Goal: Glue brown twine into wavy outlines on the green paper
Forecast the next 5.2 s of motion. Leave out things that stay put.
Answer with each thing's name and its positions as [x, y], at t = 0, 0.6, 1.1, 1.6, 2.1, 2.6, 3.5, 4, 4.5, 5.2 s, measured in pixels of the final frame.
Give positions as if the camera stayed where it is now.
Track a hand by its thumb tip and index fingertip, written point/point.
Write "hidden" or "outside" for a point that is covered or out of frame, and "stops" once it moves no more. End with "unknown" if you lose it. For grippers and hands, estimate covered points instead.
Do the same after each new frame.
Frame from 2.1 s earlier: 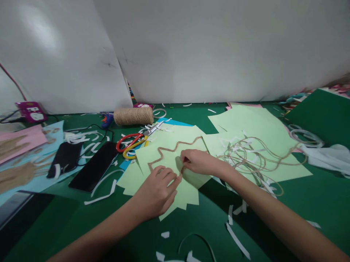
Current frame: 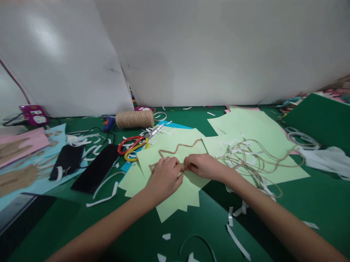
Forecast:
green paper sheet with wavy twine outline: [177, 166] [178, 167] [178, 166] [178, 166] [177, 166] [177, 166] [185, 161] [188, 164] [188, 159] [186, 159]
long loose strand of brown twine: [249, 163] [249, 162] [250, 162] [249, 160] [246, 159] [245, 157] [253, 159] [267, 167] [275, 170] [276, 171]
left hand: [181, 173]/[182, 172] [184, 169]/[183, 169] [188, 167]/[186, 167] [186, 168]/[191, 171] [188, 170]/[194, 172] [186, 170]/[193, 171] [181, 169]/[186, 176] [182, 176]/[187, 179] [154, 158]/[153, 151] [154, 158]/[155, 150]
right hand: [191, 166]/[188, 169] [192, 167]/[191, 170] [195, 168]/[194, 170] [203, 169]/[198, 172] [204, 168]/[200, 172] [204, 168]/[199, 172] [207, 167]/[204, 168] [216, 166]/[216, 167] [219, 166]/[218, 164] [214, 174]/[213, 176]

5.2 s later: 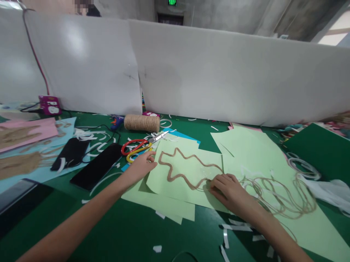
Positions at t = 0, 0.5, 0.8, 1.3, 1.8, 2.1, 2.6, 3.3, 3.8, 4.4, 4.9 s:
green paper sheet with wavy twine outline: [187, 169] [171, 171] [162, 173] [147, 175] [146, 175] [146, 176] [146, 176] [144, 175] [144, 175] [145, 175] [147, 176]
long loose strand of brown twine: [276, 195] [274, 194] [272, 194] [280, 202] [274, 202] [274, 201] [270, 201] [269, 200] [234, 169] [251, 168] [257, 198]
right hand: [213, 188]/[212, 190] [215, 190]/[212, 181] [214, 192]/[208, 179] [216, 183]/[212, 176] [193, 188]/[192, 192] [194, 182]/[193, 188] [182, 191]/[181, 194] [202, 184]/[199, 193] [256, 152]/[256, 159] [286, 147]/[286, 147] [169, 188]/[165, 184]

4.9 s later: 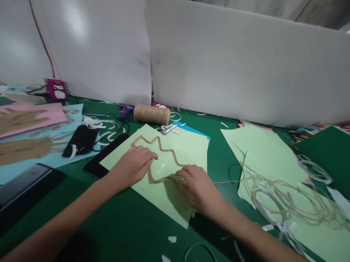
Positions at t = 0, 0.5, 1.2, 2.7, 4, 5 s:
long loose strand of brown twine: [282, 198] [270, 196] [264, 195] [268, 198] [270, 199] [272, 198]
left hand: [153, 161]/[157, 162] [149, 178]/[150, 181] [150, 179]/[150, 182] [154, 184]/[154, 185] [154, 183]/[162, 179] [153, 180]/[163, 178]
right hand: [182, 181]/[177, 177] [163, 178]/[159, 179] [164, 178]/[162, 178] [166, 178]/[163, 178] [172, 177]/[169, 179] [178, 190]/[173, 186]

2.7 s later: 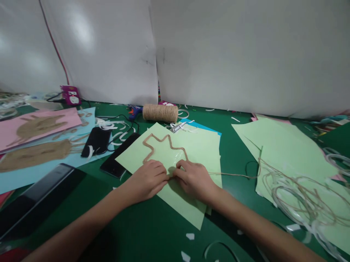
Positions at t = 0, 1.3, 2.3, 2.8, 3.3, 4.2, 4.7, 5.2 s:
long loose strand of brown twine: [295, 195] [297, 196] [300, 194] [300, 192] [302, 193] [300, 193] [301, 192] [305, 194]
left hand: [168, 181]/[168, 182] [167, 179]/[175, 176] [167, 176]/[176, 174] [164, 168]/[164, 171] [185, 180]/[186, 181] [181, 179]/[183, 184] [183, 179]/[184, 183] [184, 183]/[187, 184]
right hand: [179, 175]/[175, 175] [185, 174]/[182, 175] [192, 186]/[186, 182] [194, 188]/[192, 187] [197, 185]/[197, 187] [202, 194]/[195, 196] [201, 194]/[194, 194] [202, 196]/[193, 192]

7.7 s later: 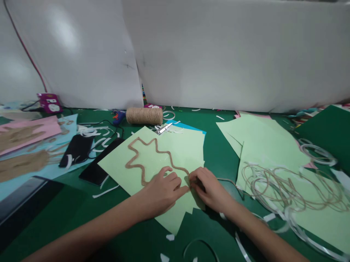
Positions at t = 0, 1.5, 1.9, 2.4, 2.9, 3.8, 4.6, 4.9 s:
green paper sheet with wavy twine outline: [152, 170] [184, 166] [182, 165] [179, 164] [179, 163] [181, 162] [181, 161] [188, 163]
long loose strand of brown twine: [282, 187] [288, 193] [286, 192] [277, 189] [275, 188] [281, 189] stops
left hand: [175, 191]/[185, 191] [186, 192]/[184, 196] [174, 189]/[175, 191] [176, 194]/[175, 194] [177, 194]/[176, 195] [175, 204]/[185, 196] [176, 201]/[189, 190] [170, 200]/[184, 193]
right hand: [196, 183]/[192, 185] [201, 202]/[203, 208] [195, 198]/[190, 199] [192, 189]/[190, 195] [191, 188]/[188, 193] [195, 188]/[189, 192] [196, 183]/[190, 185] [195, 186]/[192, 190]

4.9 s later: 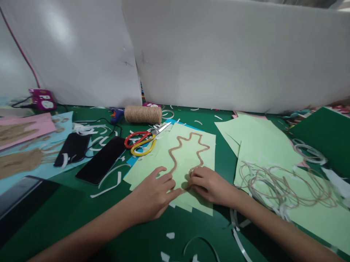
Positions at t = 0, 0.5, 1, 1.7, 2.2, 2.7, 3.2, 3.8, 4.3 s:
green paper sheet with wavy twine outline: [187, 162] [193, 170] [197, 173] stops
left hand: [169, 199]/[183, 191] [155, 197]/[169, 191] [152, 172]/[164, 169] [170, 182]/[172, 183] [173, 182]/[173, 183] [171, 183]/[174, 184] [173, 183]/[173, 184] [180, 177]/[176, 177] [174, 180]/[183, 179]
right hand: [194, 184]/[191, 188] [188, 190]/[187, 195] [177, 183]/[172, 186] [190, 176]/[184, 180] [187, 171]/[184, 175] [188, 172]/[184, 177] [190, 174]/[184, 178] [192, 179]/[187, 180] [196, 182]/[186, 177]

